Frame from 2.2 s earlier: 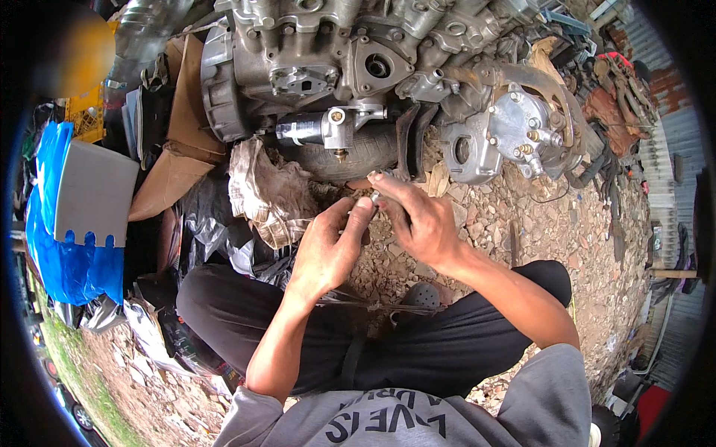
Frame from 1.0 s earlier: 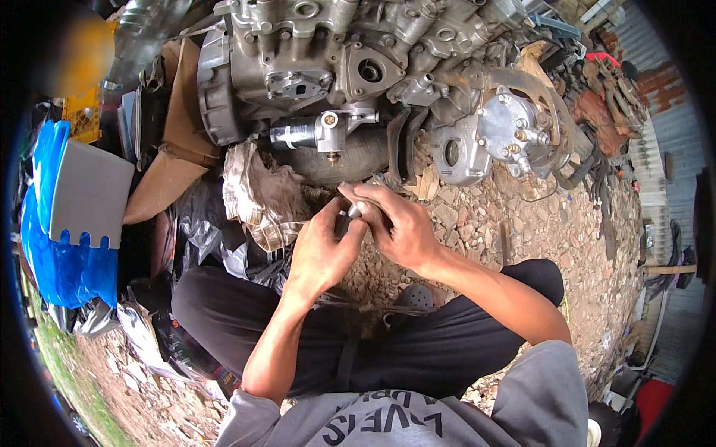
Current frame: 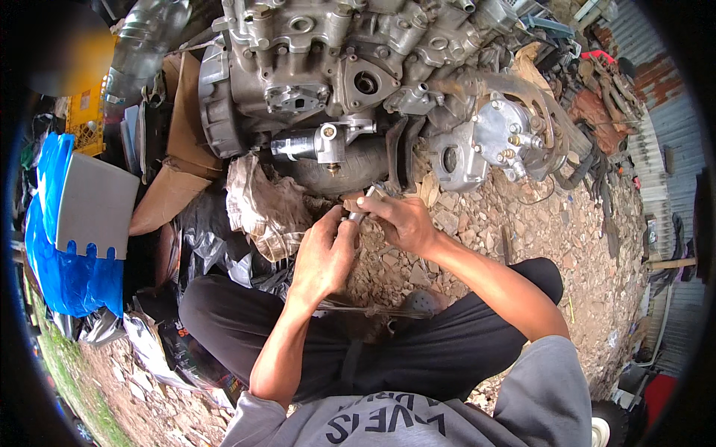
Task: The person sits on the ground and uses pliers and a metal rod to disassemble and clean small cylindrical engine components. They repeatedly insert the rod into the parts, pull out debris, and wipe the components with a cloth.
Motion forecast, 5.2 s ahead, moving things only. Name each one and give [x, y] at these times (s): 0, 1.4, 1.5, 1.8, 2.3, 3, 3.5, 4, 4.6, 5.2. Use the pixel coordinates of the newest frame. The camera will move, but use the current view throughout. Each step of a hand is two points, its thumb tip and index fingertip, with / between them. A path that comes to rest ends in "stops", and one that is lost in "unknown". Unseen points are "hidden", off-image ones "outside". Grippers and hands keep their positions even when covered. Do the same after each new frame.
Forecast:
folded strip of brown sandpaper: [356, 203] [369, 199] [356, 190] [352, 185] [350, 184] [351, 184] [354, 190] [355, 200] [355, 198] [376, 188]
left hand: [350, 219]/[351, 226] [349, 208]/[356, 207] [353, 210]/[357, 209] [350, 209]/[355, 206] [352, 210]/[360, 214] [351, 211]/[357, 218] [360, 217]/[362, 219] [362, 221]/[361, 217] [354, 214]/[358, 222] [335, 207]/[347, 205]
right hand: [374, 217]/[358, 198] [361, 202]/[370, 187] [356, 196]/[365, 181] [357, 192]/[362, 180] [355, 191]/[359, 178] [360, 192]/[362, 180] [359, 199]/[356, 188] [365, 207]/[360, 193] [368, 203]/[361, 192] [387, 200]/[386, 165]

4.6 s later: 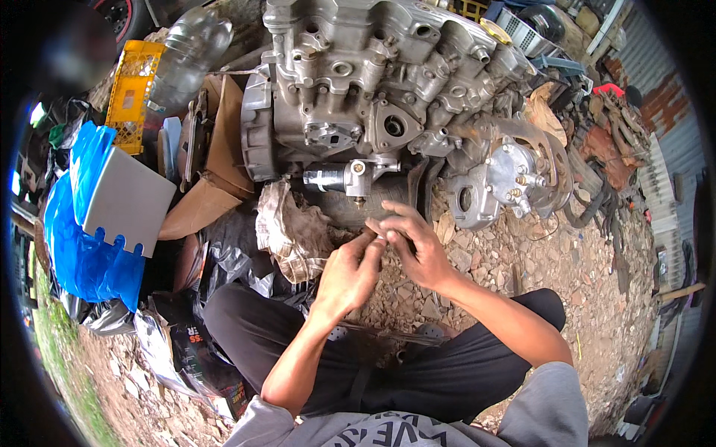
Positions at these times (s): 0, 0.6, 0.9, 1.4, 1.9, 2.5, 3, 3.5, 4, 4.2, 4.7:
metal fuel injector with attached pipe: [378, 241] [369, 245] [378, 251] [396, 275] [392, 271] [366, 261] [332, 255] [311, 261] [302, 262] [302, 260] [312, 265]
folded strip of brown sandpaper: [378, 228] [396, 220] [417, 211] [478, 278] [442, 254] [388, 233] [347, 237] [325, 246] [308, 243] [319, 246] [330, 246]
left hand: [377, 241]/[379, 250] [360, 234]/[369, 235] [380, 240]/[386, 246] [415, 247]/[415, 261] [407, 237]/[410, 259] [349, 200]/[384, 228] [283, 246]/[328, 215] [270, 280]/[300, 219] [271, 276]/[293, 214] [274, 277]/[293, 212] [281, 286]/[301, 216]
right hand: [389, 233]/[383, 223] [406, 231]/[406, 200] [423, 218]/[422, 200] [479, 282]/[482, 270] [448, 259]/[449, 253] [390, 240]/[397, 231] [347, 244]/[351, 231] [327, 253]/[329, 239] [317, 253]/[322, 239] [319, 254]/[323, 240] [327, 254]/[331, 240]

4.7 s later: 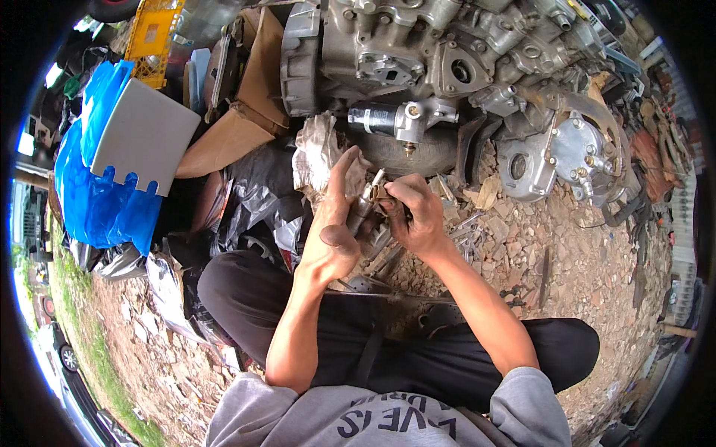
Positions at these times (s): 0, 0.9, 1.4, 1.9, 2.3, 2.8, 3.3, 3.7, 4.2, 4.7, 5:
metal fuel injector with attached pipe: [359, 212] [364, 202] [358, 200] [352, 197] [350, 191] [354, 191] [375, 196] [378, 184] [390, 179] [405, 167] [409, 162]
folded strip of brown sandpaper: [379, 193] [411, 170] [407, 173] [388, 181] [395, 171] [379, 161] [412, 148] [429, 135] [444, 150] [446, 168] [440, 156]
left hand: [323, 237]/[348, 154] [320, 214]/[357, 151] [350, 173]/[362, 169] [337, 165]/[356, 174] [358, 176]/[360, 190] [371, 190]/[357, 185] [389, 211]/[364, 201] [385, 200]/[371, 182] [400, 190]/[384, 166] [412, 176]/[398, 156] [417, 174]/[402, 153]
right hand: [373, 202]/[383, 186] [408, 181]/[418, 168] [398, 184]/[412, 170] [382, 187]/[397, 174] [397, 179]/[405, 167] [370, 167]/[365, 157] [399, 156]/[401, 166] [423, 139]/[418, 134] [449, 140]/[437, 143] [444, 145]/[436, 148] [442, 161]/[442, 156]

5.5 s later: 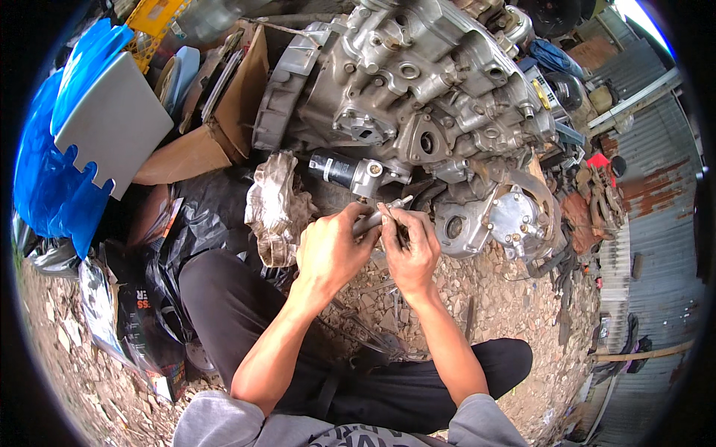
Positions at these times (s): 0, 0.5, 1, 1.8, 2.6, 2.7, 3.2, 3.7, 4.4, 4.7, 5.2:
metal fuel injector with attached pipe: [368, 223] [376, 227] [377, 226] [367, 220] [351, 231] [348, 232] [346, 234] [348, 227] [351, 230] [357, 230] [361, 229]
folded strip of brown sandpaper: [387, 212] [390, 214] [383, 205] [392, 232] [388, 216] [383, 216] [390, 226] [394, 231] [373, 230] [377, 233] [379, 228]
left hand: [373, 231]/[363, 213] [377, 235]/[370, 218] [377, 236]/[371, 214] [369, 232]/[358, 216] [347, 229]/[341, 226] [339, 225]/[334, 227] [337, 219]/[329, 222] [342, 222]/[329, 222] [341, 222]/[338, 229] [350, 226]/[344, 230] [356, 225]/[350, 226]
right hand: [387, 220]/[395, 212] [393, 220]/[397, 210] [393, 215]/[394, 203] [385, 239]/[390, 231] [388, 223]/[393, 214] [385, 221]/[389, 212] [400, 214]/[391, 207] [409, 212]/[400, 197] [371, 241]/[371, 223] [372, 240]/[374, 228] [380, 232]/[382, 225]

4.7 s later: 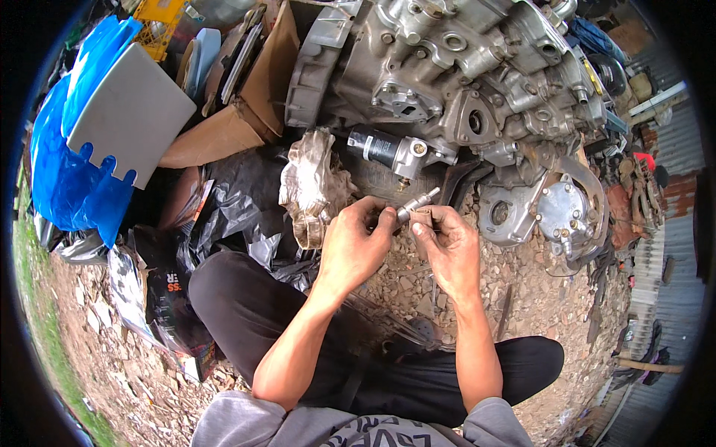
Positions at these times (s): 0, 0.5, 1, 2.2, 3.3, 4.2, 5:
metal fuel injector with attached pipe: [398, 216] [403, 215] [410, 211] [406, 215] [422, 229] [416, 224] [419, 224]
folded strip of brown sandpaper: [421, 219] [423, 214] [424, 211] [438, 222] [433, 227] [423, 216] [413, 220]
left hand: [391, 212]/[385, 215] [398, 211]/[391, 211] [403, 211]/[397, 210] [397, 213]/[393, 212] [419, 227]/[413, 225] [413, 224]/[406, 223] [415, 217]/[411, 218]
right hand: [415, 227]/[417, 213] [424, 220]/[426, 212] [427, 211]/[427, 204] [432, 224]/[440, 216] [434, 234]/[438, 224] [427, 227]/[430, 215] [431, 232]/[433, 210]

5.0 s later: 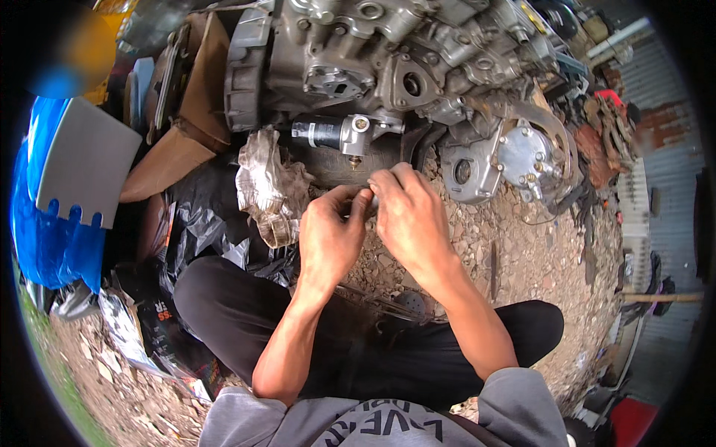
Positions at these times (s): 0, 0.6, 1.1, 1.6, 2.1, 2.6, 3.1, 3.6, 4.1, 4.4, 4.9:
metal fuel injector with attached pipe: [373, 201] [327, 200] [340, 199] [352, 215] [359, 221] [442, 261] [442, 254] [432, 247] [425, 250] [424, 252] [415, 243]
folded strip of brown sandpaper: [363, 198] [353, 203] [346, 208] [379, 201] [414, 192] [469, 228] [468, 247] [446, 236] [422, 219] stops
left hand: [366, 194]/[364, 197] [313, 196]/[315, 202] [331, 201]/[328, 206] [341, 212]/[338, 215] [347, 221]/[352, 223] [450, 262]/[445, 261] [451, 257]/[440, 252] [441, 254]/[431, 246] [434, 252]/[423, 239] [433, 255]/[424, 240] [425, 246]/[417, 238]
right hand: [387, 206]/[382, 184] [361, 209]/[364, 201] [353, 217]/[358, 202] [358, 220]/[359, 208] [404, 195]/[408, 188] [466, 235]/[469, 228] [466, 249]/[471, 239] [449, 243]/[451, 232] [443, 238]/[439, 218] [437, 224]/[431, 211] [437, 235]/[434, 221]

